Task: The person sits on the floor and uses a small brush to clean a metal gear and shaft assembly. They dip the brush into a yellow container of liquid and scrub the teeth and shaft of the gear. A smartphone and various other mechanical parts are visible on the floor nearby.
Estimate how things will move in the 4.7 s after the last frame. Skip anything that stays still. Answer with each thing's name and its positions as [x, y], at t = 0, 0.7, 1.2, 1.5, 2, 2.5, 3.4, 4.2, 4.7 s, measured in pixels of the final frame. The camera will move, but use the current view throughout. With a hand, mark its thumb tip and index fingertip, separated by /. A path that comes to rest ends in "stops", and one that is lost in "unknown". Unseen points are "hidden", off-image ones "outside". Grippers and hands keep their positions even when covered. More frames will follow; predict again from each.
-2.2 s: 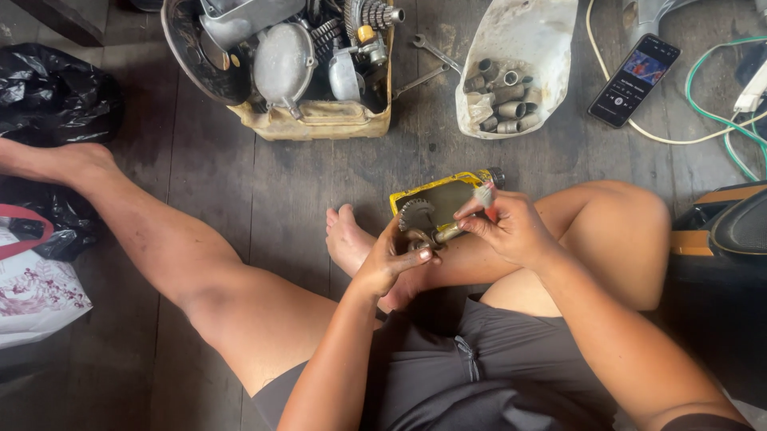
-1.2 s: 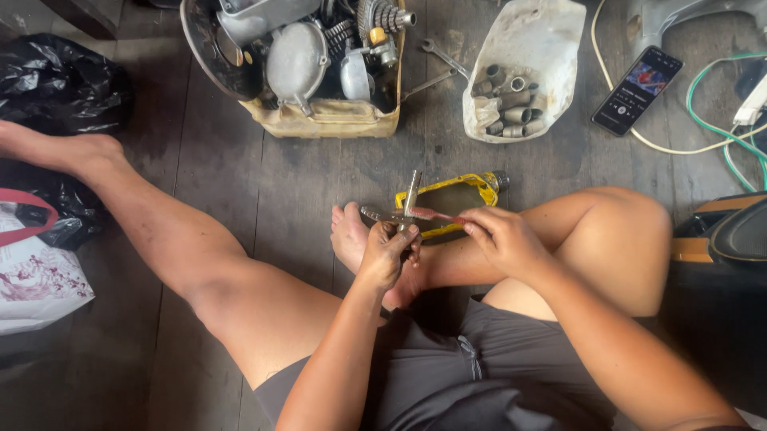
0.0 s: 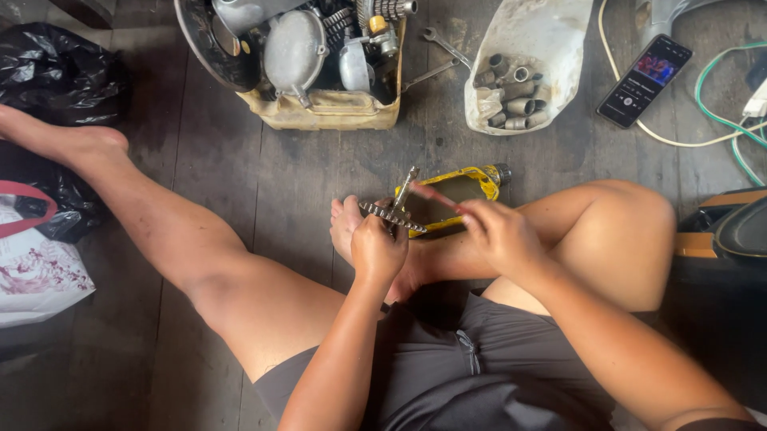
left hand: [400, 224]/[389, 225] [417, 223]/[407, 222] [414, 233]/[401, 231] [408, 224]/[395, 222] [408, 230]/[396, 223] [408, 225]/[389, 215] [411, 232]/[396, 225] [410, 224]/[401, 230] [417, 228]/[407, 228]

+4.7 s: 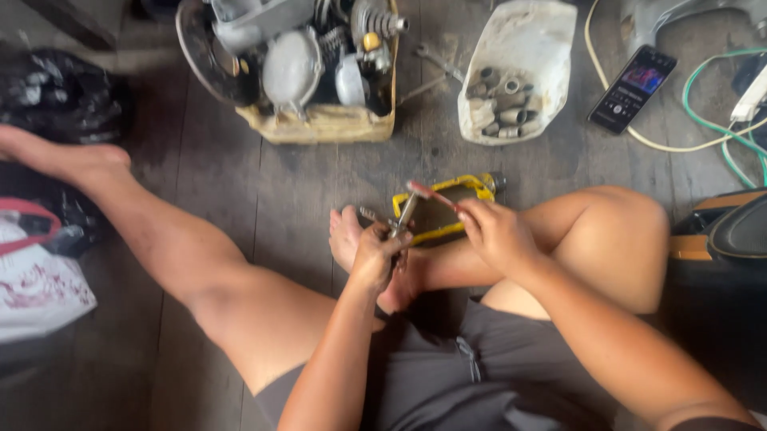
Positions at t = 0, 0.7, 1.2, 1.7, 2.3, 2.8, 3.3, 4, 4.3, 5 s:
red toothbrush: [446, 202] [444, 204] [449, 199] [450, 201] [436, 226] [436, 225] [444, 210] [439, 220] [448, 204] [448, 203]
right hand: [464, 219]/[457, 208] [463, 219]/[457, 212] [466, 216]/[461, 207] [465, 220]/[461, 209] [453, 238]/[452, 231] [456, 239]/[451, 233] [463, 226]/[459, 221] [458, 232]/[454, 230] [467, 219]/[461, 215] [465, 217]/[464, 214]

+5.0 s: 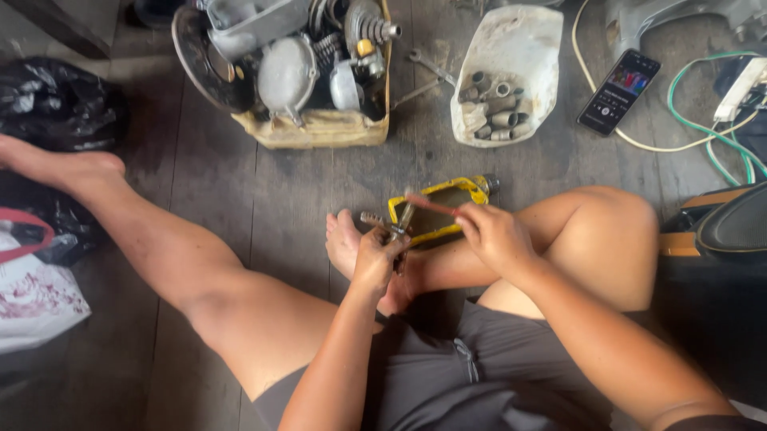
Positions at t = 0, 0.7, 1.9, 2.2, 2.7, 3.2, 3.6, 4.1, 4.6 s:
red toothbrush: [443, 210] [446, 206] [444, 216] [438, 227] [434, 231] [430, 231] [421, 228] stops
right hand: [460, 223]/[459, 220] [463, 223]/[459, 220] [460, 232]/[457, 228] [458, 238]/[452, 238] [452, 241]/[447, 240] [448, 244]/[446, 247] [438, 240]/[437, 240] stops

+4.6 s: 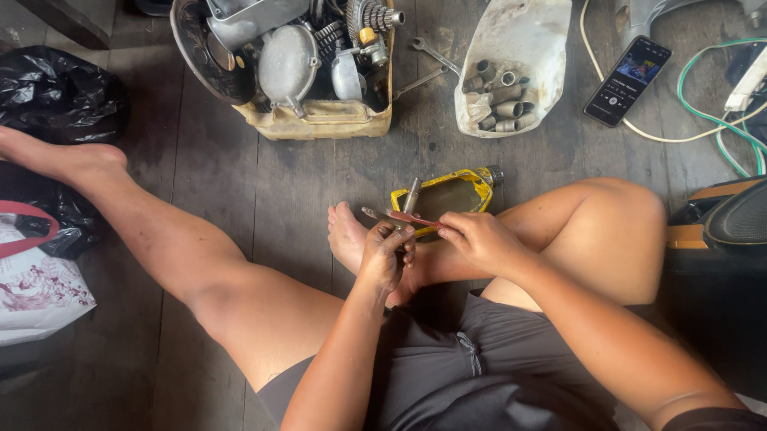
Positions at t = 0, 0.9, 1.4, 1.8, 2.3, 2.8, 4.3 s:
red toothbrush: [428, 223] [425, 223] [425, 225] [430, 226] [444, 211] [454, 193] [456, 187]
right hand: [443, 232]/[445, 234] [440, 231]/[441, 234] [440, 234]/[440, 237] [444, 232]/[446, 236] [456, 220]/[455, 219] [469, 208]/[468, 205] [472, 209]/[470, 206]

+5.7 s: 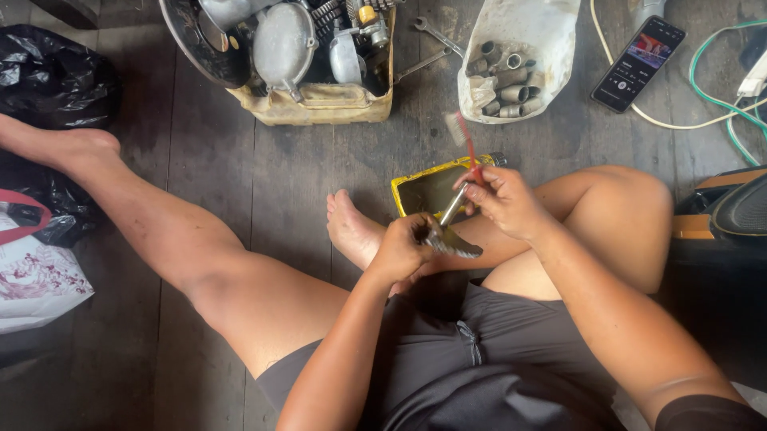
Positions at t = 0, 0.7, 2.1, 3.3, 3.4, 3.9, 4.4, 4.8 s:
metal gear and shaft assembly: [441, 231] [411, 228] [407, 232] [417, 232] stops
red toothbrush: [472, 158] [452, 206] [464, 187] [460, 196] [459, 191] [449, 203] [449, 200] [449, 212]
left hand: [441, 250]/[438, 236] [421, 238]/[420, 226] [422, 244]/[418, 222] [430, 246]/[427, 226] [432, 249]/[428, 228] [428, 251]/[428, 232] stops
right hand: [463, 185]/[455, 182] [465, 209]/[470, 218] [479, 191]/[481, 201] [463, 198]/[468, 208] [467, 195]/[471, 204] [458, 201]/[466, 214] [460, 200]/[466, 213] [461, 211]/[465, 218]

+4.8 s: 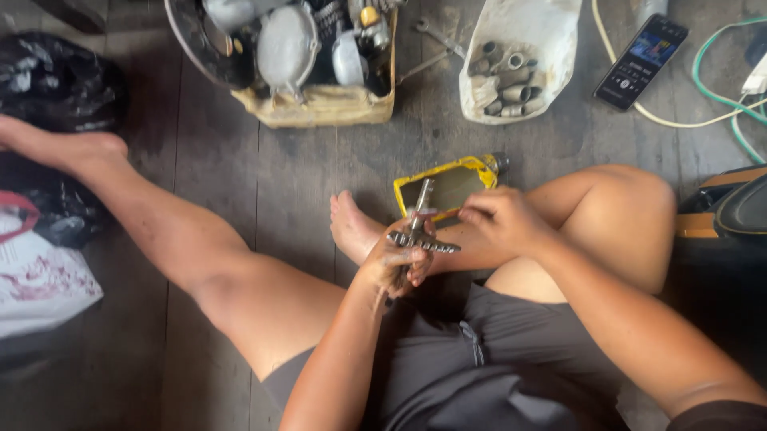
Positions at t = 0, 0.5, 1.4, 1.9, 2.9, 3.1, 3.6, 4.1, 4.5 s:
red toothbrush: [449, 213] [454, 210] [450, 202] [455, 194] [451, 199] [446, 208] [458, 187] [462, 192] [477, 181]
right hand: [461, 212]/[466, 219] [463, 209]/[467, 216] [459, 204]/[464, 215] [467, 200]/[469, 210] [459, 201]/[469, 214] [454, 210]/[466, 219] [465, 192]/[476, 209] [474, 199]/[473, 206] [477, 199]/[479, 201]

